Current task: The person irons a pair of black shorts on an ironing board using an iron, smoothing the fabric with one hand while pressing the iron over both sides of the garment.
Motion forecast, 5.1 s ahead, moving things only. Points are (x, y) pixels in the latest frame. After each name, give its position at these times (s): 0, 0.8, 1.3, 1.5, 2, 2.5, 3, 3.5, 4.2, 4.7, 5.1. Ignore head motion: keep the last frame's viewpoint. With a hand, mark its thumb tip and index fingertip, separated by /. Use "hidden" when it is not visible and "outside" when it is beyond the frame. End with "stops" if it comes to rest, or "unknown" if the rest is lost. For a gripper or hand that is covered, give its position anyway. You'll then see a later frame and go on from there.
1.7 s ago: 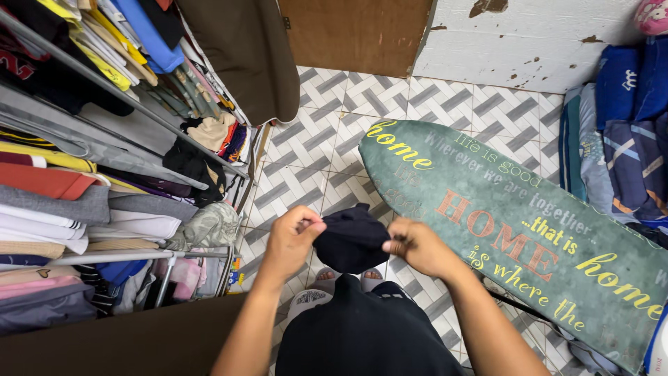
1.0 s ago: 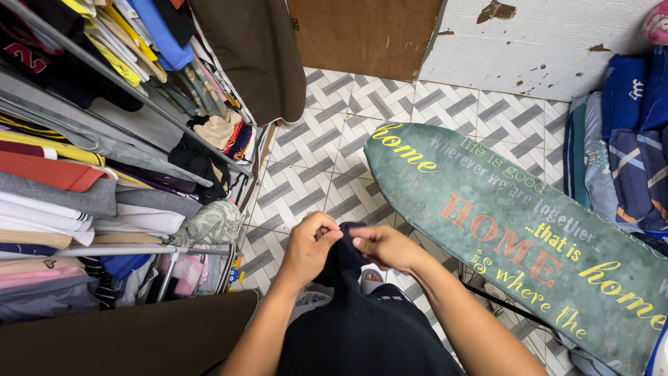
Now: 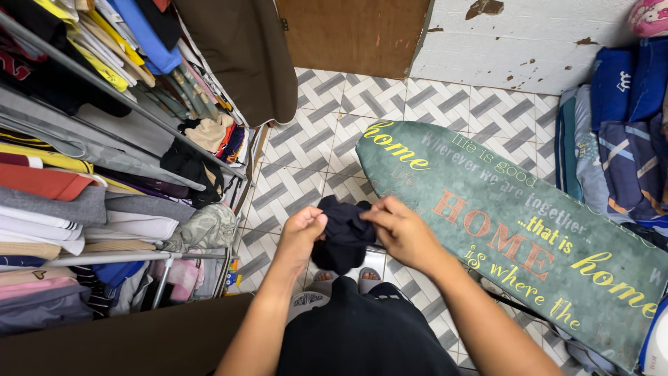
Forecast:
left hand: (326, 218)/(329, 220) (331, 220)/(331, 224) (342, 220)/(331, 231) (351, 235)/(349, 237) (322, 208)/(321, 212) (338, 221)/(334, 229) (334, 215)/(334, 223) (341, 222)/(338, 209) (321, 220)/(329, 214) (331, 222)/(331, 220) (346, 233)/(339, 223)
right hand: (378, 232)/(363, 221) (355, 238)/(360, 231) (374, 210)/(375, 211) (376, 210)/(380, 210) (366, 230)/(370, 213) (362, 241)/(355, 229) (357, 234)/(360, 231) (371, 214)/(371, 214) (368, 230)/(374, 224) (381, 208)/(373, 213) (370, 213)/(367, 221)

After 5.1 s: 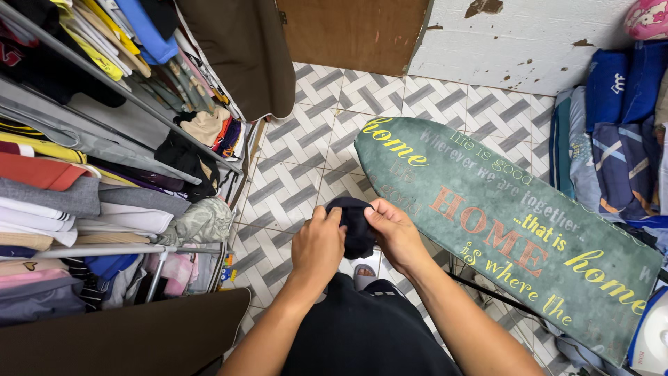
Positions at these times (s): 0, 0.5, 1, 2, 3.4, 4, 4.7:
black shorts: (354, 225) (352, 225) (351, 234) (359, 228) (361, 232) (352, 232) (343, 197)
left hand: (344, 228)/(337, 219) (331, 219)/(330, 212) (350, 237)/(349, 231) (330, 221)/(335, 214) (351, 227)/(351, 224) (340, 206)/(344, 198) (331, 198)/(327, 185)
right hand: (369, 208)/(365, 216) (374, 214)/(377, 212) (372, 208)/(369, 217) (379, 215)/(379, 230) (375, 223)/(373, 219) (380, 214)/(372, 215) (349, 237)/(344, 226)

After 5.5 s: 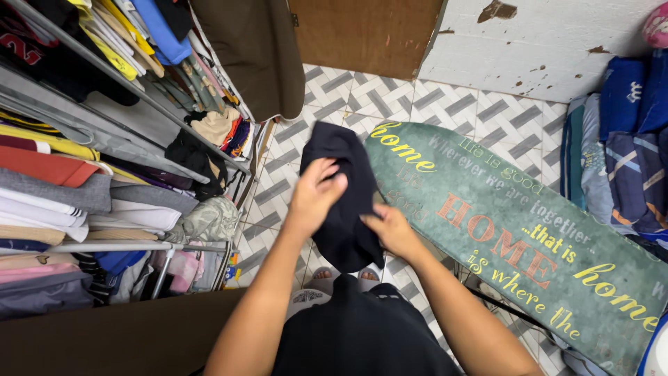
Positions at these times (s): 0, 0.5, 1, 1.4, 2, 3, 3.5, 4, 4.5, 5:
black shorts: (344, 198) (339, 211) (355, 238) (360, 214) (351, 224) (335, 236) (352, 223) (378, 239) (417, 264) (480, 310)
left hand: (344, 179)/(332, 159) (339, 221)/(335, 218) (349, 213)/(342, 189) (326, 234)/(322, 231) (298, 219)/(297, 205) (288, 207)/(289, 199) (279, 207)/(280, 194) (303, 212)/(315, 217) (358, 223)/(358, 213) (426, 243)/(421, 232)
right hand: (362, 217)/(356, 215) (352, 162)/(341, 165) (376, 193)/(390, 196) (395, 176)/(406, 182) (407, 204)/(423, 214) (380, 244)/(380, 225) (427, 219)/(404, 212) (455, 256)/(463, 244) (506, 313)/(511, 307) (599, 362)/(598, 357)

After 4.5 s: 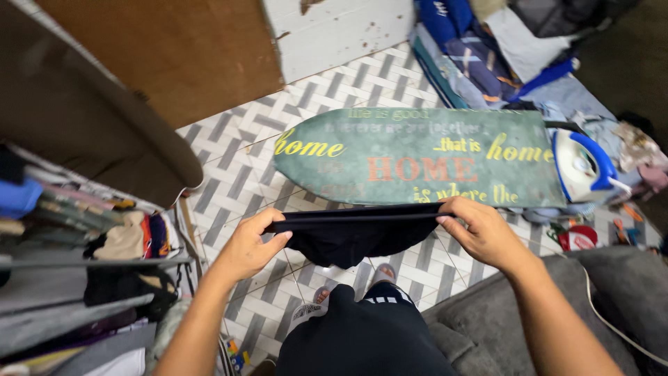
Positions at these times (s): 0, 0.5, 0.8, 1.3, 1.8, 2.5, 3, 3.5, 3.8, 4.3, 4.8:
black shorts: (357, 233) (419, 235) (454, 212) (467, 139) (436, 176) (436, 176) (436, 174) (442, 175) stops
left hand: (290, 235)/(285, 227) (355, 212)/(346, 206) (377, 183)/(377, 177) (417, 67)/(409, 65) (381, 188)/(373, 181) (380, 162)/(363, 162) (396, 129)/(393, 136) (397, 123)/(396, 129) (398, 120)/(394, 129) (406, 112)/(402, 119) (397, 118)/(387, 114)
right hand: (441, 222)/(442, 215) (518, 211)/(516, 208) (567, 194)/(567, 192) (576, 63)/(579, 59) (500, 189)/(510, 192) (496, 161)/(512, 160) (488, 143)/(496, 150) (506, 128)/(510, 136) (512, 124)/(502, 131) (491, 123)/(495, 131) (502, 122)/(509, 126)

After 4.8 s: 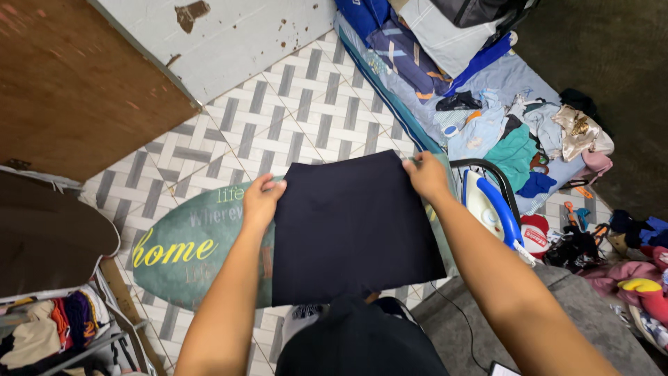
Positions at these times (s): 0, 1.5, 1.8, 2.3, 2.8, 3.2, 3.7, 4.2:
blue and white iron: (493, 212) (493, 212) (488, 206) (485, 226) (425, 231) (445, 270) (436, 275) (405, 197)
left hand: (282, 183)/(273, 177) (388, 244)/(386, 219) (434, 225)/(433, 203) (391, 224)/(391, 204) (346, 274)/(325, 223) (346, 274)/(325, 223) (336, 256)/(313, 219) (281, 195)/(275, 203)
right hand: (405, 160)/(416, 160) (426, 212)/(438, 220) (467, 204)/(474, 199) (496, 227)/(507, 194) (430, 226)/(436, 196) (446, 261)/(448, 224) (447, 284)/(433, 246) (413, 204)/(382, 180)

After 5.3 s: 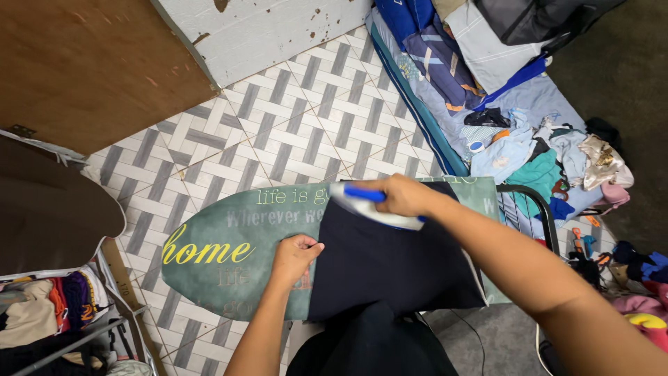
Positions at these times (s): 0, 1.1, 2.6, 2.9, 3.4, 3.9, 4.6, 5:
black shorts: (392, 251) (396, 251) (381, 251) (381, 246) (380, 241) (384, 244) (381, 245) (378, 245)
blue and white iron: (376, 204) (463, 197) (403, 228) (418, 242) (406, 241) (384, 245) (404, 256) (368, 216)
left hand: (322, 245)/(318, 248) (319, 247)/(318, 250) (378, 291)/(338, 250) (315, 287)/(297, 285) (308, 287)/(305, 292) (307, 290)/(304, 293) (303, 289)/(301, 294) (304, 290)/(298, 295)
right hand: (377, 211)/(351, 187) (466, 191)/(466, 155) (403, 232)/(385, 197) (422, 251)/(386, 225) (412, 251)/(373, 232) (388, 253)/(350, 235) (408, 265)/(375, 240) (361, 213)/(352, 179)

